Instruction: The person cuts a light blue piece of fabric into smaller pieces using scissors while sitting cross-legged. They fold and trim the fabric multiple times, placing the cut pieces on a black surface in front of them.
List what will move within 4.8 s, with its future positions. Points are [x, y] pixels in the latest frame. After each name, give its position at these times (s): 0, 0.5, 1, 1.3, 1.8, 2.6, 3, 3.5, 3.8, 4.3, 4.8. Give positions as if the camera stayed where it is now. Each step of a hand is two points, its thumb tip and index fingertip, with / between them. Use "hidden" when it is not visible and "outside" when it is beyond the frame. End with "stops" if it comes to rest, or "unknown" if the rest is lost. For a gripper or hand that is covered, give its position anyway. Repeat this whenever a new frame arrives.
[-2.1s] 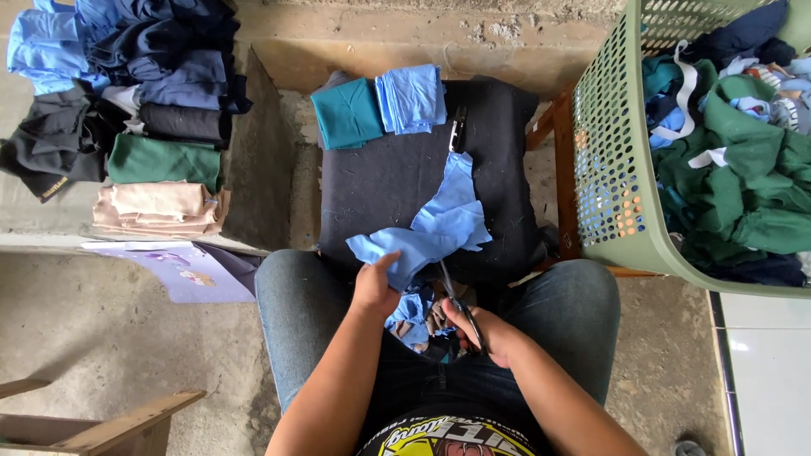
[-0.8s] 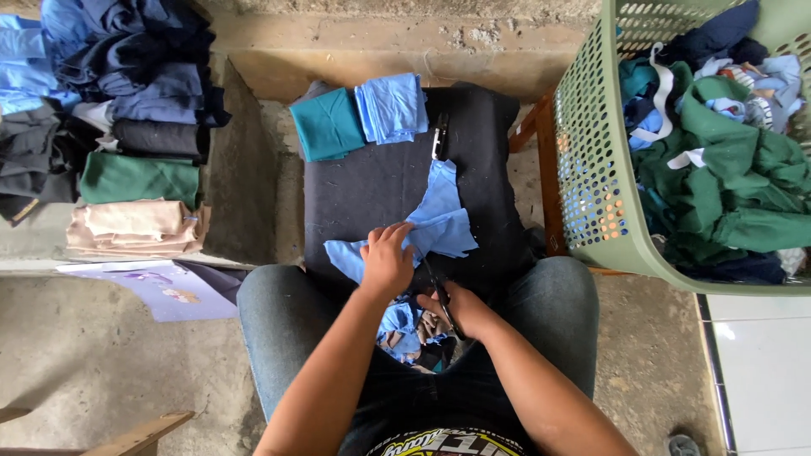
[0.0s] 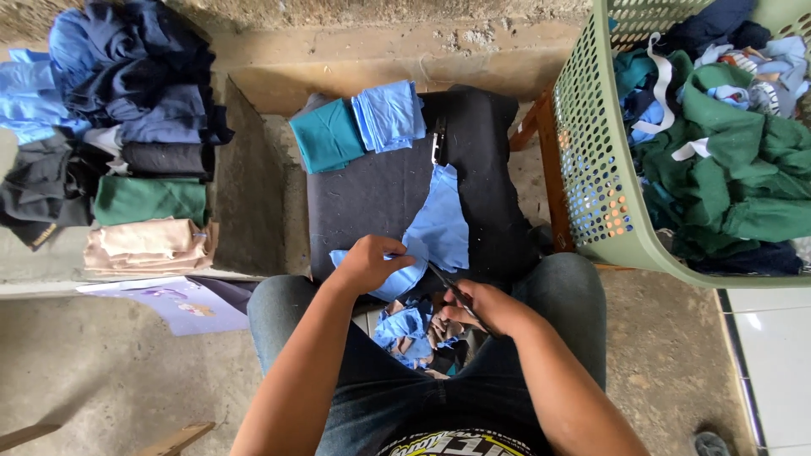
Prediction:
black-handled scissors: [452, 289] [477, 271] [465, 278] [462, 277] [466, 271] [468, 273] [497, 315] [480, 325] [476, 326] stops
small light blue fabric piece: [387, 275] [417, 283] [416, 288] [418, 289] [420, 290] [419, 292] [415, 303] [421, 317] stops
left hand: [412, 260]/[408, 255] [423, 287]/[419, 291] [410, 282]/[419, 281] [422, 290]/[421, 278] [429, 298]/[418, 277] [431, 314]/[426, 283] [422, 319]/[422, 287] [429, 329]/[435, 294] stops
right hand: [443, 316]/[448, 305] [428, 297]/[448, 279] [434, 296]/[444, 282] [434, 295]/[441, 279] [436, 297]/[442, 281] [432, 300]/[443, 286] [492, 357]/[503, 327] [466, 366]/[484, 340] [460, 363]/[480, 339] [459, 363]/[489, 344] [461, 360]/[501, 343]

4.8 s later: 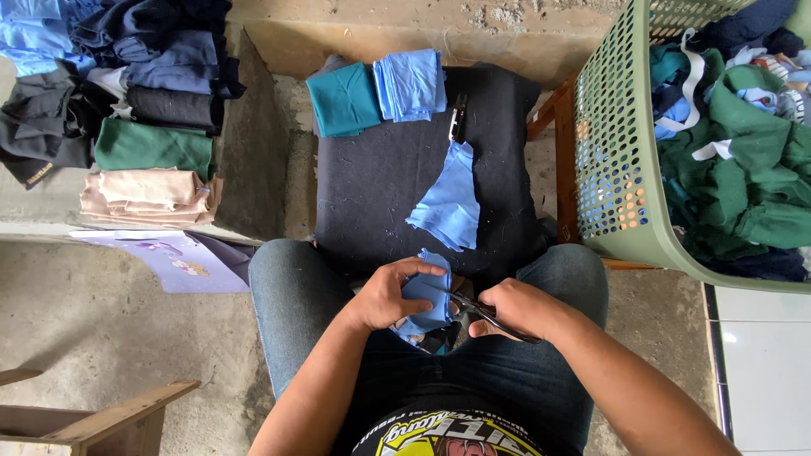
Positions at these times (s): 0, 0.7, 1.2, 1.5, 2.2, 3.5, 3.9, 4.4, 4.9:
small light blue fabric piece: [426, 293] [430, 297] [429, 298] [429, 299] [428, 303] [428, 305] [429, 306] [432, 316] [432, 316]
left hand: [432, 305]/[444, 273] [436, 314]/[448, 277] [435, 314]/[448, 279] [434, 316]/[448, 279] [434, 318]/[450, 279] [434, 318]/[450, 277] [433, 320]/[451, 275] [437, 328]/[453, 277] [437, 330]/[454, 279]
right hand: [460, 337]/[502, 325] [461, 345]/[496, 326] [458, 345]/[494, 328] [458, 344]/[496, 328] [464, 355]/[500, 331] [452, 344]/[491, 335] [467, 348]/[493, 333] [465, 351]/[482, 333] [459, 345]/[479, 327]

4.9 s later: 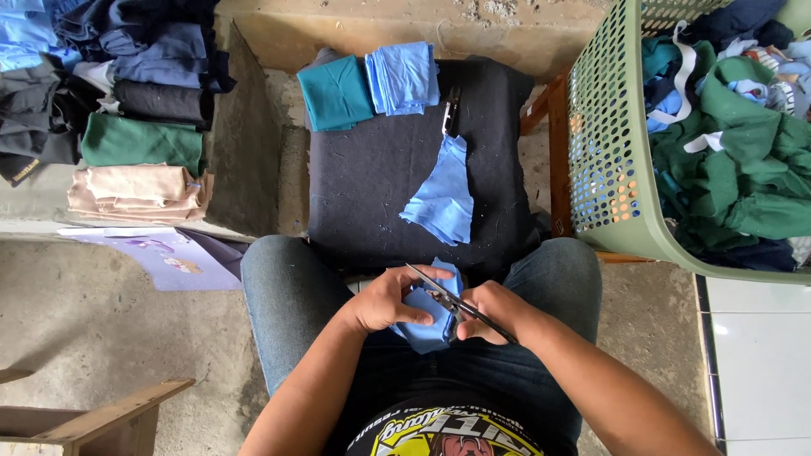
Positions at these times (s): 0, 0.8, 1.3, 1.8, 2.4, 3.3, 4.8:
black-handled scissors: [459, 303] [499, 264] [484, 242] [492, 245] [473, 276] [496, 236] [467, 219]
small light blue fabric piece: [427, 310] [415, 307] [433, 258] [429, 270] [430, 263] [410, 209] [405, 73]
left hand: [432, 324]/[449, 274] [418, 311]/[430, 271] [411, 231]/[387, 199] [417, 271]/[417, 239] [410, 274]/[417, 253] [403, 202]/[403, 201] [427, 200]/[409, 193]
right hand: [454, 339]/[474, 321] [479, 293]/[492, 291] [431, 275]/[446, 261] [453, 267]/[474, 260] [442, 280]/[463, 266] [466, 243]/[483, 246] [465, 229]/[462, 236]

